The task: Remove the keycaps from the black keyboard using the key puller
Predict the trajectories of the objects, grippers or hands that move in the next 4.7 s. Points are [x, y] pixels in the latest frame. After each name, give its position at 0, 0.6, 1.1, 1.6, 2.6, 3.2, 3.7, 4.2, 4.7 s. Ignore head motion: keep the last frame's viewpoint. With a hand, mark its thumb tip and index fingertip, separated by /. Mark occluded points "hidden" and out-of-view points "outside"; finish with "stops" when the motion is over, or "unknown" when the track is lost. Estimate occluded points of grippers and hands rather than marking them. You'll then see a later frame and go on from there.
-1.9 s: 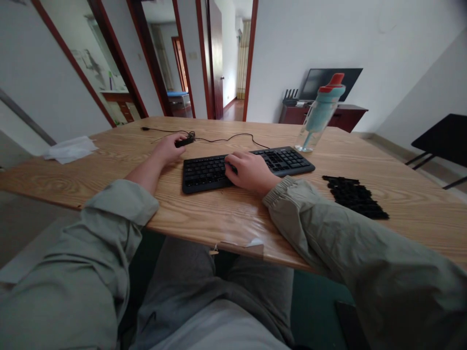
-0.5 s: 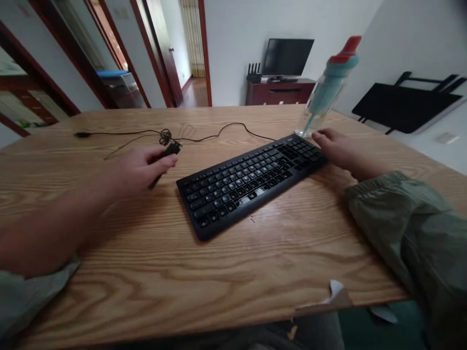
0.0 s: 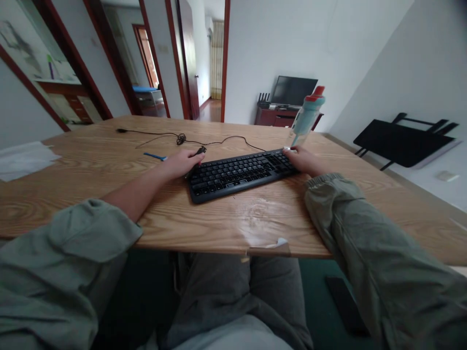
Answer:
black key puller: [198, 154] [222, 154] [251, 162] [250, 163] [240, 163] [240, 196] [241, 190] [234, 171] [232, 168]
left hand: [205, 157]/[199, 167] [226, 160]/[221, 167] [204, 157]/[199, 165] [209, 160]/[202, 170] [212, 165]/[206, 172] [211, 166]/[207, 171] [211, 166]/[207, 170] [211, 173]/[214, 170] [207, 185]/[214, 187]
right hand: [284, 150]/[288, 152] [226, 167]/[214, 150] [232, 166]/[227, 171] [234, 171]/[227, 171] [228, 174]/[223, 178] [223, 197]/[226, 199] [220, 191]/[224, 192] [216, 182]/[222, 183] [215, 179]/[221, 184]

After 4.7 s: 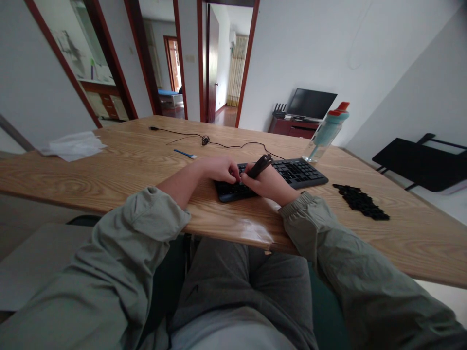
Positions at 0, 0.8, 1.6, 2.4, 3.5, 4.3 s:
black key puller: [258, 167] [253, 158] [249, 156] [242, 146] [272, 156] [352, 221]
left hand: [231, 181]/[237, 184] [229, 179]/[236, 182] [236, 188]/[238, 183] [235, 191]/[227, 181] [260, 166]/[262, 163] [226, 154]/[225, 151]
right hand: [242, 176]/[246, 181] [238, 174]/[242, 178] [238, 175]/[236, 178] [234, 167]/[238, 171] [266, 162]/[262, 158] [347, 223]/[338, 215]

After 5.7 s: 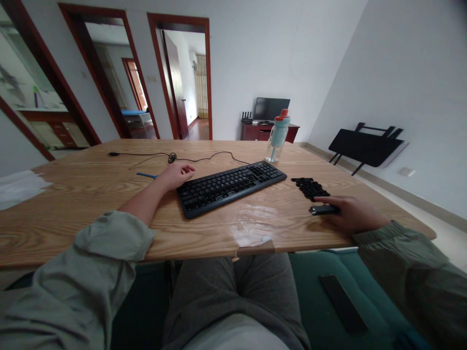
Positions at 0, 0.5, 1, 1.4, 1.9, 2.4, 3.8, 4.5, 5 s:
black keyboard: [233, 187] [233, 187] [233, 187] [234, 196] [237, 179] [227, 179] stops
black key puller: [324, 210] [300, 201] [279, 193] [263, 187] [246, 175] [239, 189] [253, 177] [251, 174] [250, 175]
left hand: [194, 175]/[194, 173] [201, 178]/[198, 182] [203, 179]/[199, 184] [204, 189]/[200, 195] [225, 182]/[217, 191] [218, 172]/[214, 181] [212, 181]/[212, 180] stops

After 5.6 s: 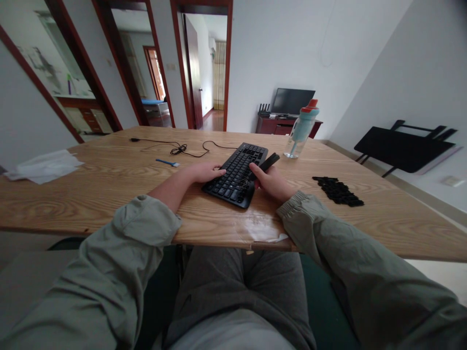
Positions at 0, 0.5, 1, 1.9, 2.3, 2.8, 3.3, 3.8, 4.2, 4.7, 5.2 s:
black keyboard: [240, 172] [240, 172] [240, 172] [239, 171] [240, 172] [240, 172] [239, 173] [231, 166] [231, 167] [229, 169] [232, 179]
black key puller: [266, 164] [263, 161] [269, 168] [268, 174] [268, 177] [271, 177] [280, 166] [232, 175] [277, 145] [265, 145] [272, 148]
left hand: [228, 173]/[227, 171] [228, 172]/[227, 173] [228, 173]/[228, 171] [228, 175]/[227, 171] [228, 175]/[228, 172] [228, 175]/[228, 172] [229, 171]/[227, 166] [212, 159]/[205, 166] [216, 160]/[208, 165] [214, 161]/[208, 167] [218, 167]/[211, 175]

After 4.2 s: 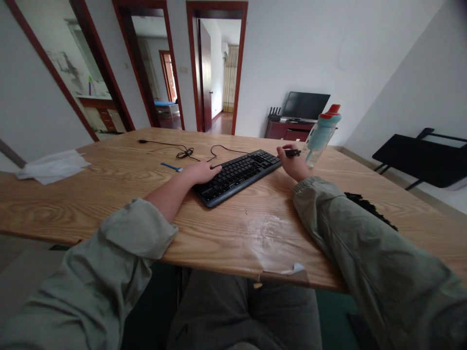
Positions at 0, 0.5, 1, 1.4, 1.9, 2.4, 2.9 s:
black keyboard: [239, 175] [237, 176] [240, 188] [245, 193] stops
black key puller: [291, 153] [277, 152] [286, 157] [275, 193] [264, 186] [271, 195] [271, 197]
left hand: [223, 167]/[214, 171] [221, 168]/[214, 173] [225, 175]/[217, 183] [230, 180]/[223, 188] stops
right hand: [276, 146]/[280, 148] [269, 149]/[274, 148] [273, 155]/[277, 155] [242, 199]/[249, 204] [241, 184]/[245, 201] [237, 198]/[248, 210] [236, 206]/[242, 210]

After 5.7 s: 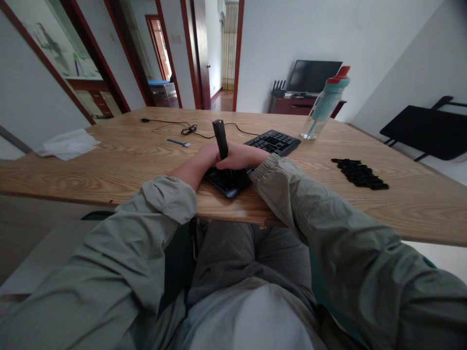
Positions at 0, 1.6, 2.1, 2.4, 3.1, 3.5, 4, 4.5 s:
black key puller: [221, 141] [226, 133] [279, 132] [295, 132] [258, 153] [258, 153] [265, 156] [280, 165]
black keycap: hidden hidden [208, 201] [205, 196] [198, 187] [240, 186] [298, 185] [360, 184]
right hand: [220, 168]/[214, 167] [220, 165]/[225, 163] [250, 143]/[251, 152] [269, 144]/[273, 146] [261, 157]/[269, 158] [263, 158]/[269, 152] [259, 154]/[251, 149] [357, 190]/[356, 182]

